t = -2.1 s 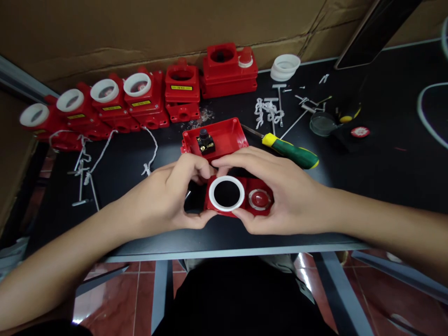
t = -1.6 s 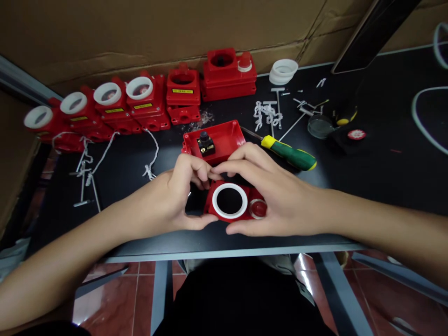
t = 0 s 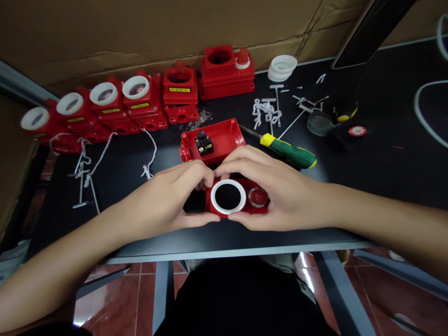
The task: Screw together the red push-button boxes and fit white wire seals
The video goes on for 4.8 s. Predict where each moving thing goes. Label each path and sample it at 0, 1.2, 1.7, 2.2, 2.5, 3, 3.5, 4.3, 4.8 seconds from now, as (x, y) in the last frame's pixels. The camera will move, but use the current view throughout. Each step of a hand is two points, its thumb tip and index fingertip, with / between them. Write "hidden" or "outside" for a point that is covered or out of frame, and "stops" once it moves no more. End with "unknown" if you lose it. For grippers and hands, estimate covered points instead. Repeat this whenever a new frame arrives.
red box cover with white ring: (237, 197) (232, 184) (233, 184) (234, 186) (234, 187) (233, 189) (233, 193) (232, 192) (232, 188)
left hand: (221, 214)/(208, 193) (219, 203)/(208, 181) (217, 204)/(220, 181) (221, 208)/(215, 182) (218, 206)/(218, 181) (223, 209)/(215, 183) (218, 207)/(219, 178) (218, 203)/(219, 185) (221, 202)/(212, 180)
right hand: (228, 215)/(214, 186) (231, 199)/(219, 175) (227, 201)/(223, 175) (224, 207)/(230, 175) (234, 200)/(233, 178) (221, 212)/(239, 183) (229, 208)/(229, 182) (228, 215)/(222, 182) (228, 207)/(228, 179)

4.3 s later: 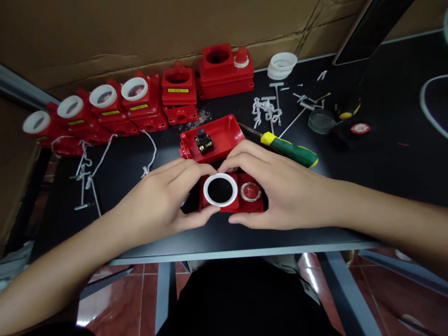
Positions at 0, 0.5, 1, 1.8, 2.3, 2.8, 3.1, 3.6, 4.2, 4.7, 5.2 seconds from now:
red box cover with white ring: (232, 192) (232, 188) (231, 187) (231, 186) (230, 183) (234, 183) (231, 201) (229, 200) (225, 204) (227, 190) (226, 194)
left hand: (218, 204)/(219, 185) (221, 202)/(212, 181) (217, 201)/(208, 177) (204, 198)/(210, 175) (201, 191)/(208, 168) (204, 190)/(211, 177) (203, 184)/(210, 177) (198, 198)/(211, 190) (195, 198)/(197, 201) (209, 200)/(207, 184) (194, 163)/(185, 134)
right hand: (229, 215)/(222, 182) (229, 207)/(228, 180) (227, 206)/(225, 180) (226, 205)/(234, 179) (229, 201)/(239, 180) (228, 202)/(234, 172) (226, 222)/(222, 181) (222, 220)/(217, 186) (219, 229)/(215, 196) (250, 180)/(244, 139) (302, 126)/(311, 112)

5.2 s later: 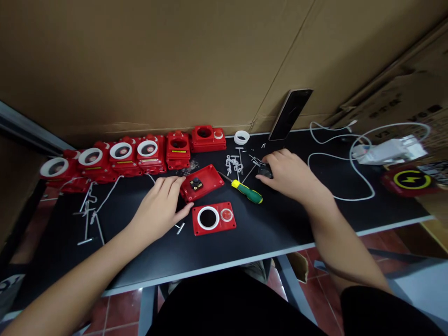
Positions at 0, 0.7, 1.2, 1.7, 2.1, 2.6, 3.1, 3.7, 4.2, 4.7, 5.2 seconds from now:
clear round glass disc: (266, 170) (265, 170) (265, 172) (225, 179) (196, 184) (192, 197) (194, 195) (190, 194) (188, 193) (184, 189) (167, 180)
black square pad with red label: (282, 182) (282, 182) (282, 182) (282, 182) (282, 182) (282, 182) (283, 182) (285, 175) (291, 176) (265, 170) (201, 187)
left hand: (190, 199)/(185, 179) (198, 207)/(186, 176) (198, 206)/(186, 177) (199, 206)/(187, 177) (199, 207)/(189, 178) (186, 202)/(196, 201) (187, 199)/(190, 203) (183, 192)/(183, 197) (181, 191)/(183, 195) (179, 188)/(179, 192) (161, 180)/(164, 181)
right hand: (259, 174)/(262, 166) (261, 176)/(260, 166) (265, 177)/(262, 168) (228, 187)/(220, 170) (200, 193)/(190, 176) (196, 212)/(183, 187) (289, 178)/(284, 179) (285, 174)/(282, 172) (292, 174)/(291, 175) (262, 166)/(262, 165) (199, 189)/(195, 189)

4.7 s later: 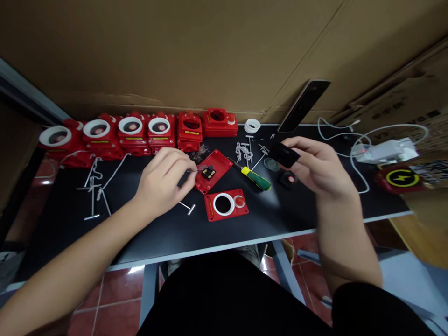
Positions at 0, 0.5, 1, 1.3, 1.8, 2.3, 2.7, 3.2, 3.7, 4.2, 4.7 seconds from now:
clear round glass disc: (200, 168) (187, 155) (210, 167) (217, 171) (220, 168) stops
black square pad with red label: (283, 155) (214, 169) (218, 169) (217, 169) (219, 168) stops
left hand: (193, 168)/(195, 171) (175, 157)/(181, 158) (195, 172)/(201, 174) (201, 176)/(205, 176) (198, 173)/(201, 174) (203, 172)/(205, 172) (191, 173)/(201, 167) (197, 176)/(202, 170) stops
right hand: (283, 149)/(278, 151) (211, 171)/(207, 171) (224, 171)/(218, 163) (215, 184)/(213, 161) (222, 176)/(208, 169) (213, 181)/(211, 166) (217, 179)/(211, 163) stops

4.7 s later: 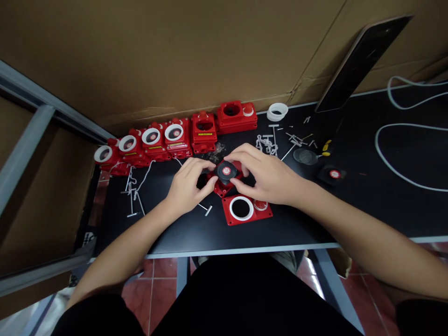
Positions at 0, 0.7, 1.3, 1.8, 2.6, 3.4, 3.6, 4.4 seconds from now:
red box cover with white ring: (247, 208) (247, 208) (253, 209) (263, 201) (270, 204) (247, 178) (246, 179) (243, 180)
red box base with switch: (227, 182) (227, 182) (230, 176) (232, 179) (233, 180) (233, 194) (235, 195) (240, 203)
clear round glass disc: (226, 171) (228, 177) (228, 177) (228, 177) (228, 177) hidden hidden (243, 186)
black square pad with red label: (227, 171) (228, 177) (228, 177) (228, 177) (228, 177) hidden hidden (243, 186)
left hand: (213, 175)/(214, 170) (204, 178)/(212, 168) (202, 179)/(212, 165) (207, 183)/(215, 167) (210, 189)/(207, 192) (213, 185)/(217, 184) (227, 199)/(227, 179) (229, 197)/(230, 176)
right hand: (232, 180)/(223, 162) (261, 167)/(264, 177) (274, 206)/(253, 201) (273, 198)/(266, 182) (265, 219)/(275, 197) (248, 199)/(255, 175) (246, 200)/(254, 175) (246, 199)/(248, 178)

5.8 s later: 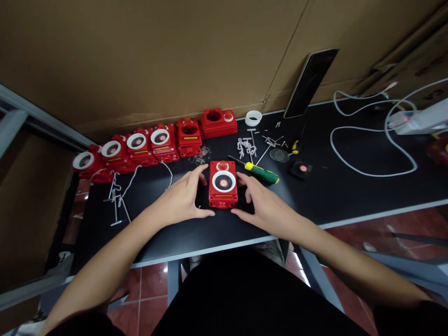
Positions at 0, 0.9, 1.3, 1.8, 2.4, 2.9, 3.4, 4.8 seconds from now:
red box cover with white ring: (223, 180) (215, 180) (216, 181) (214, 184) (215, 168) (214, 166) (212, 170) (213, 170)
red box base with switch: (223, 201) (216, 202) (217, 202) (214, 204) (209, 188) (210, 187) (211, 184) (212, 183)
clear round glass disc: (223, 183) (215, 183) (216, 183) (213, 187) (211, 169) (211, 167) (205, 171) (205, 170)
black square pad with red label: (223, 183) (215, 184) (216, 184) (213, 188) (211, 170) (211, 167) (205, 171) (206, 170)
small metal screw: hidden hidden (266, 138) (268, 142) (251, 147) (239, 160) (241, 161) (235, 170)
left hand: (212, 216)/(209, 167) (210, 208)/(201, 162) (213, 212)/(201, 162) (210, 212)/(205, 164) (197, 192)/(199, 159) (216, 202)/(198, 157) (206, 197)/(197, 156) (208, 190)/(203, 159)
right hand: (232, 208)/(231, 174) (270, 136)/(264, 138) (267, 138)/(263, 141) (270, 141)/(269, 142) (256, 149)/(249, 149) (244, 163)/(240, 160) (244, 165)/(239, 158) (241, 168)/(226, 167)

